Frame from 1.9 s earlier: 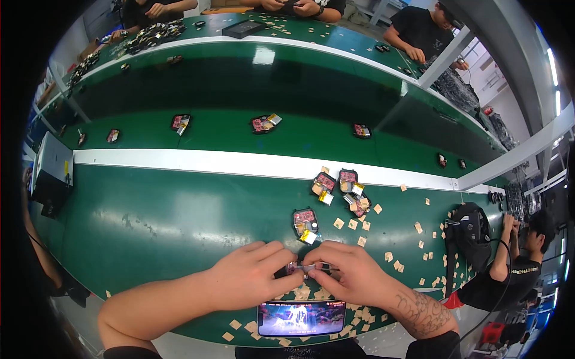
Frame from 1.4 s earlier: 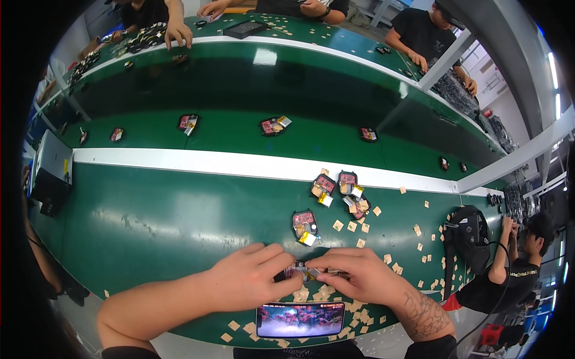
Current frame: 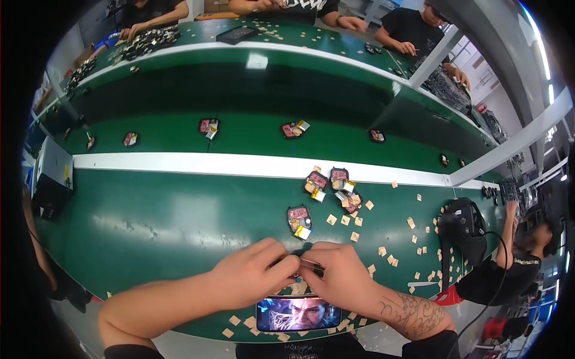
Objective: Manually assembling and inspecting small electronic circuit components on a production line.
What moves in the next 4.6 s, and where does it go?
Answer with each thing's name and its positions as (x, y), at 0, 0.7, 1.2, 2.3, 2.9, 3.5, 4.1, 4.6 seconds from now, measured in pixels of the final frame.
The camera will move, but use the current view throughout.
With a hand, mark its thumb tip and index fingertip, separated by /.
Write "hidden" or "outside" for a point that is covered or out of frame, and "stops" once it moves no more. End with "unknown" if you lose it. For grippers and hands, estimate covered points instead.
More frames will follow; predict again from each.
black circuit module with battery: (297, 267) (309, 108) (344, 113) stops
black circuit module with battery: (293, 129) (293, 129) (307, 131) (319, 153) (256, 244) (266, 245) (285, 265) (289, 265)
metal tweezers: (312, 265) (376, 202) (371, 204) (367, 216) hidden hidden hidden hidden
left hand: (290, 285)/(290, 270) (283, 117)/(282, 106) (308, 146)/(318, 120) (326, 161)/(330, 139) (267, 252)/(269, 232) (278, 256)/(279, 227) (283, 281)/(283, 254) (290, 279)/(288, 253)
right hand: (303, 269)/(301, 262) (366, 206)/(367, 196) (375, 205)/(369, 202) (358, 218)/(353, 209) (299, 330)/(291, 298) (300, 323)/(290, 292) (317, 278)/(305, 266) (311, 264)/(306, 251)

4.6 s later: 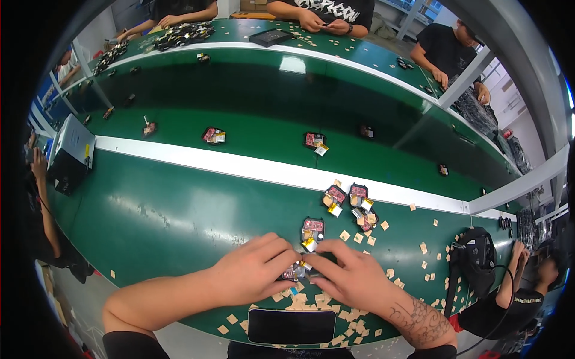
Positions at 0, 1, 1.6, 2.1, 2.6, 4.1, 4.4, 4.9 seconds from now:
black circuit module with battery: (296, 271) (298, 274) (301, 272) (323, 152) hidden (401, 151) stops
black circuit module with battery: (314, 141) (314, 141) (314, 141) (314, 141) (314, 141) (296, 284) (300, 283) (306, 277)
metal tweezers: hidden (320, 281) (323, 271) (379, 231) (363, 233) hidden (333, 274) (339, 277)
left hand: (292, 285)/(295, 259) (293, 289)/(296, 274) (297, 288)/(299, 267) (316, 153)/(318, 146) (343, 160)/(364, 131) (308, 282)/(328, 254) (305, 283)/(323, 255) (303, 293)/(310, 279)
right hand: (316, 274)/(314, 260) (310, 284)/(304, 266) (306, 272)/(307, 259) (364, 240)/(372, 220) (365, 242)/(363, 233) (341, 286)/(329, 269) (333, 279)/(329, 266) (327, 280)/(323, 268)

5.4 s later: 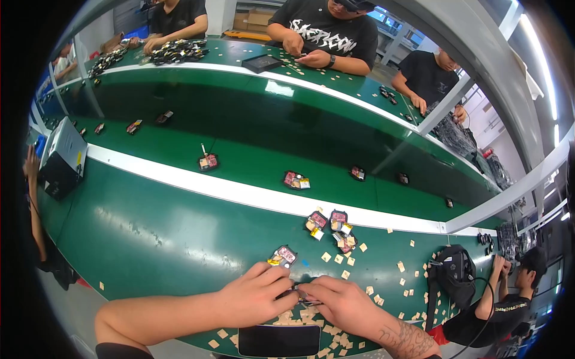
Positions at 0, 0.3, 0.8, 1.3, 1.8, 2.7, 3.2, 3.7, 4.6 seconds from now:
black circuit module with battery: (299, 294) (299, 296) (294, 299) (301, 295) (333, 186) (349, 173) stops
black circuit module with battery: (296, 180) (296, 180) (296, 180) (296, 180) (296, 180) (323, 288) (314, 289) (311, 292) (316, 290)
metal tweezers: (312, 302) (313, 302) (313, 302) hidden hidden hidden hidden hidden (330, 303)
left hand: (281, 305)/(292, 296) (292, 307)/(296, 293) (290, 309)/(295, 291) (284, 310)/(290, 299) (312, 192)/(317, 179) (298, 300)/(318, 274) (299, 305)/(313, 286) (298, 303)/(310, 288) (295, 304)/(312, 292)
right hand: (312, 303)/(300, 290) (307, 303)/(300, 291) (303, 299)/(304, 296) (308, 301)/(309, 295) (338, 280)/(340, 273) (332, 306)/(323, 294) (336, 309)/(329, 297) (324, 301)/(318, 290) (321, 302)/(317, 287)

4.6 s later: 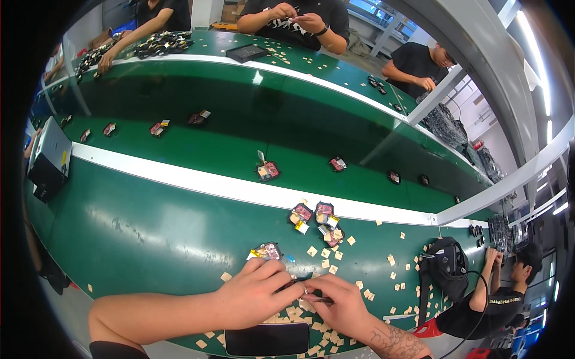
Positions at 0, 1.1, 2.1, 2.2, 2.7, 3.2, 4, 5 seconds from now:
black circuit module with battery: (301, 287) (298, 293) (307, 230) (275, 162) (306, 154) stops
black circuit module with battery: (267, 171) (267, 171) (267, 171) (267, 171) (303, 178) (298, 253) (290, 289) (288, 290)
metal tweezers: (318, 299) (322, 297) (339, 243) (348, 245) (340, 253) (323, 270) hidden (324, 295)
left hand: (282, 301)/(299, 288) (290, 304)/(302, 284) (276, 217)/(277, 210) (261, 168)/(259, 163) (303, 189)/(324, 163) (308, 252)/(314, 241) (278, 301)/(286, 279) (277, 304)/(290, 295)
right hand: (309, 298)/(304, 282) (310, 297)/(306, 282) (319, 271)/(331, 243) (337, 259)/(342, 242) (337, 257)/(334, 253) (329, 279)/(322, 266) (308, 298)/(304, 290) (314, 297)/(304, 281)

